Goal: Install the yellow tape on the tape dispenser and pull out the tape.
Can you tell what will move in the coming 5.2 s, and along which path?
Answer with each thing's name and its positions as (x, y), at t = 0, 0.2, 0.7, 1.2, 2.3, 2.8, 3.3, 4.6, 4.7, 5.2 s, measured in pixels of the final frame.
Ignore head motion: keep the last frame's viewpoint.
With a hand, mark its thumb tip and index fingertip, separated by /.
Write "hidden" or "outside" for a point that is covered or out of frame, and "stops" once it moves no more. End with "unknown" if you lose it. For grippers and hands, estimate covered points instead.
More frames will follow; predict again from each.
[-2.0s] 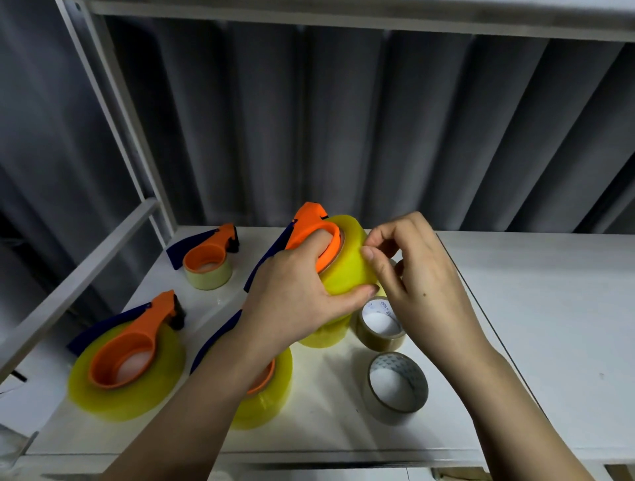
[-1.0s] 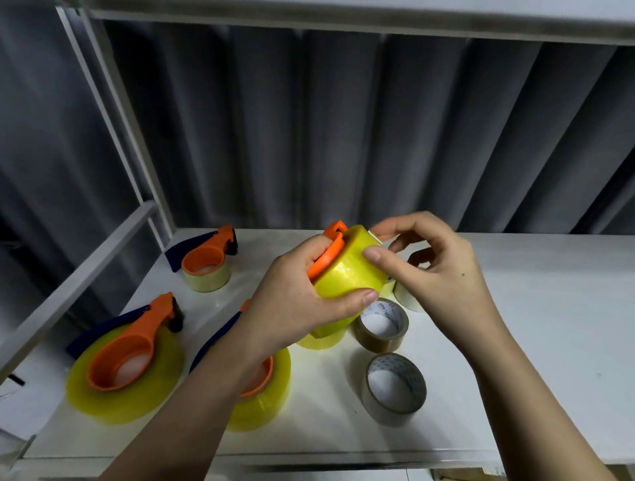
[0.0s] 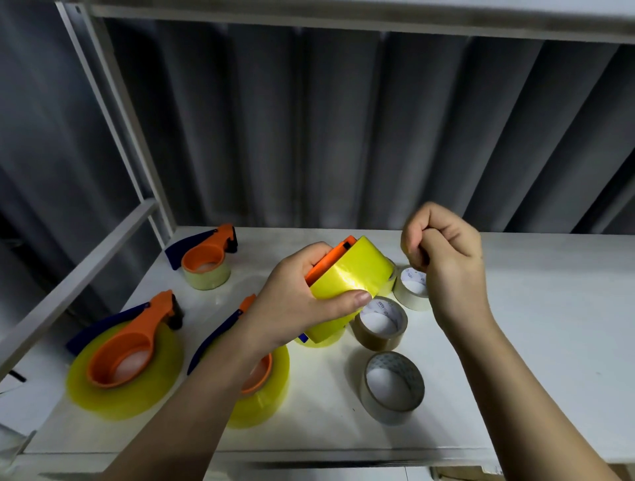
orange and blue tape dispenser with yellow tape roll: (343, 281) (336, 277) (359, 285) (397, 302) (403, 295) (391, 288) (388, 293) (399, 304) stops
left hand: (368, 297)/(350, 269) (362, 286)/(343, 262) (389, 283)/(364, 276) (431, 300)/(411, 285) (440, 304)/(405, 284) (428, 309)/(392, 280) (418, 313)/(393, 278) (424, 335)/(412, 290) (424, 338)/(412, 291) (426, 340)/(407, 288)
right hand: (416, 244)/(409, 252) (399, 250)/(385, 245) (410, 281)/(415, 267) (426, 364)/(428, 357) (435, 287)/(435, 267) (422, 280)/(427, 284) (430, 257)/(431, 262) (475, 249)/(471, 236) (470, 249)/(462, 246) (435, 273)/(452, 267)

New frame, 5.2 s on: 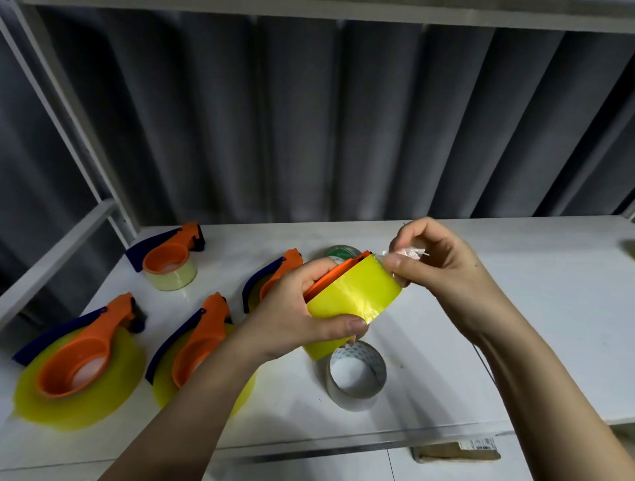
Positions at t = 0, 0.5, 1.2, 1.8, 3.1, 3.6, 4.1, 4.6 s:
orange and blue tape dispenser with yellow tape roll: (347, 297) (335, 297) (327, 294) (323, 294) (312, 296) (318, 295) stops
left hand: (368, 326)/(356, 276) (358, 314)/(345, 275) (336, 309)/(334, 281) (337, 315)/(334, 281) (334, 277)/(329, 302) (329, 291)/(334, 304) (335, 289)/(330, 310) (333, 289)/(328, 306)
right hand: (380, 260)/(396, 253) (366, 258)/(370, 259) (375, 236)/(384, 249) (361, 242)/(374, 256) (347, 244)/(365, 255) (368, 229)/(383, 242) (377, 224)/(390, 236) (365, 219)/(376, 227)

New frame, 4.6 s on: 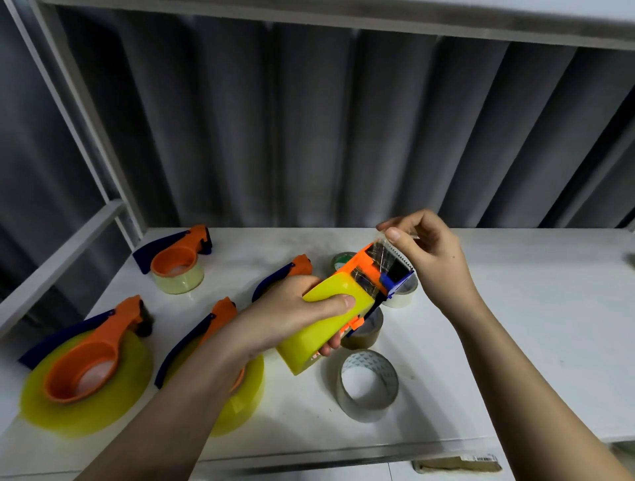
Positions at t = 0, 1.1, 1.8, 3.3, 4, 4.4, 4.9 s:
orange and blue tape dispenser with yellow tape roll: (336, 305) (336, 304) (340, 310) (336, 315) (330, 317) (319, 321) (308, 353)
left hand: (352, 300)/(346, 317) (354, 296)/(350, 309) (362, 303)/(357, 322) (357, 303)/(354, 322) (348, 298)/(345, 326) (331, 308)/(338, 321) (328, 329)/(332, 347)
right hand: (385, 230)/(395, 238) (409, 246)/(376, 257) (431, 263)/(388, 267) (380, 238)/(389, 258) (376, 231)/(388, 247) (366, 228)/(374, 244) (347, 242)/(356, 256)

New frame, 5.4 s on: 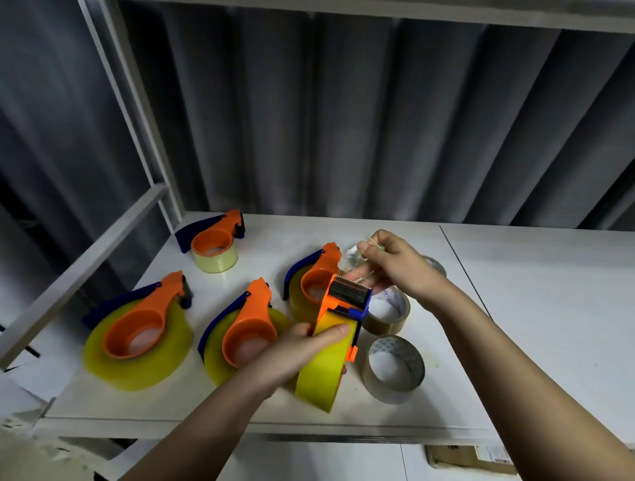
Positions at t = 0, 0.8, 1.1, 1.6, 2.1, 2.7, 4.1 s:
left hand: (352, 324)/(353, 339) (358, 258)/(361, 265) (355, 255)/(358, 260) (357, 253)/(360, 254) (356, 255)/(361, 254) (356, 261)/(361, 258) (360, 254)/(353, 256)
right hand: (358, 241)/(369, 252) (365, 231)/(362, 254) (374, 236)/(368, 235) (367, 245)/(361, 248) (367, 250)/(361, 245) (361, 262)/(352, 251) (357, 259)/(353, 257)

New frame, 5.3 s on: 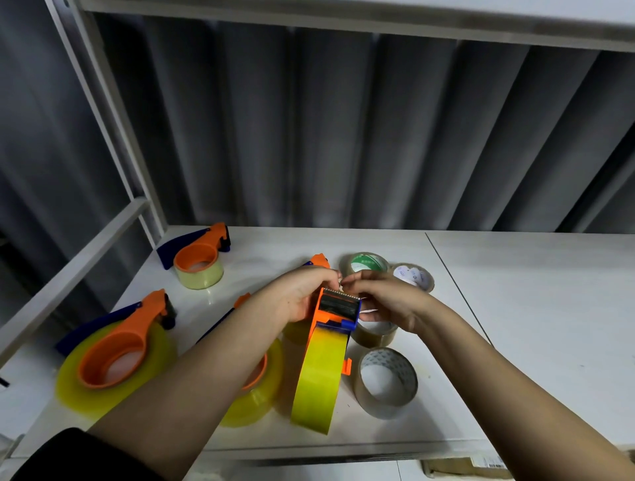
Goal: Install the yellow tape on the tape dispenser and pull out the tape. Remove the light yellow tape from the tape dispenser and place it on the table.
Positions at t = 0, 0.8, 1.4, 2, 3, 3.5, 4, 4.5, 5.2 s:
orange and blue tape dispenser with yellow tape roll: (324, 360) (325, 356) (323, 358) (324, 355) (338, 330) (291, 233) (256, 234) (263, 244) (265, 248)
left hand: (337, 293)/(344, 282) (335, 282)/(337, 285) (323, 323)/(324, 284) (319, 318)/(323, 282) (351, 325)/(344, 307) (314, 244)/(295, 239) (283, 251)/(275, 235) (294, 260)/(287, 253) (289, 269)/(281, 261)
right hand: (342, 289)/(337, 284) (369, 284)/(354, 293) (344, 330)/(350, 285) (344, 328)/(341, 288) (364, 284)/(352, 277) (313, 212)/(301, 223) (293, 238)/(285, 239) (300, 250)/(293, 250) (299, 253)/(296, 254)

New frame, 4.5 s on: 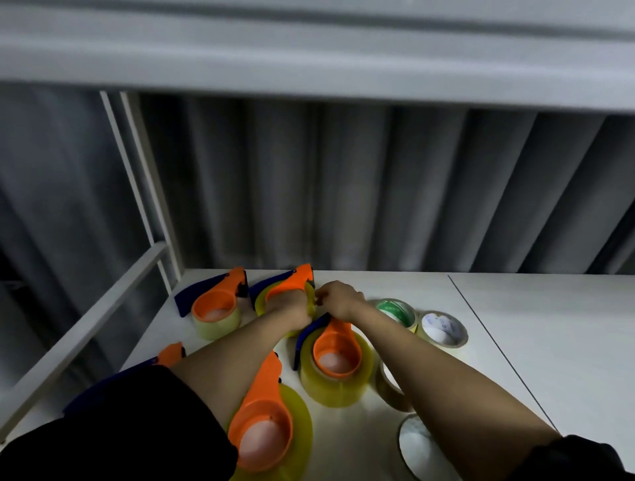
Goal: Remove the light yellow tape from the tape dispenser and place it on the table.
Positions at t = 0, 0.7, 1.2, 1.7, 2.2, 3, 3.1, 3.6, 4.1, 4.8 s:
orange and blue tape dispenser: (213, 296) (213, 296) (217, 286) (208, 271) (327, 244) (371, 302) (368, 303) (369, 284) (356, 279) (364, 276)
light yellow tape roll: (217, 321) (217, 321) (218, 324) (223, 290) (335, 266) (379, 333) (376, 334) (366, 320) (363, 317) (372, 313)
left hand: (315, 309)/(308, 301) (310, 317)/(302, 310) (240, 302)/(227, 305) (229, 288)/(223, 270) (338, 259)/(346, 249) (361, 315)/(376, 308) (359, 313)/(370, 306) (346, 296)/(363, 291) (348, 290)/(361, 288) (343, 287)/(361, 289)
right hand: (323, 298)/(314, 297) (321, 301)/(317, 301) (270, 286)/(268, 290) (251, 290)/(253, 294) (339, 261)/(342, 242) (417, 334)/(397, 292) (420, 332)/(395, 292) (372, 330)/(394, 284) (365, 316)/(374, 270) (370, 311)/(385, 273)

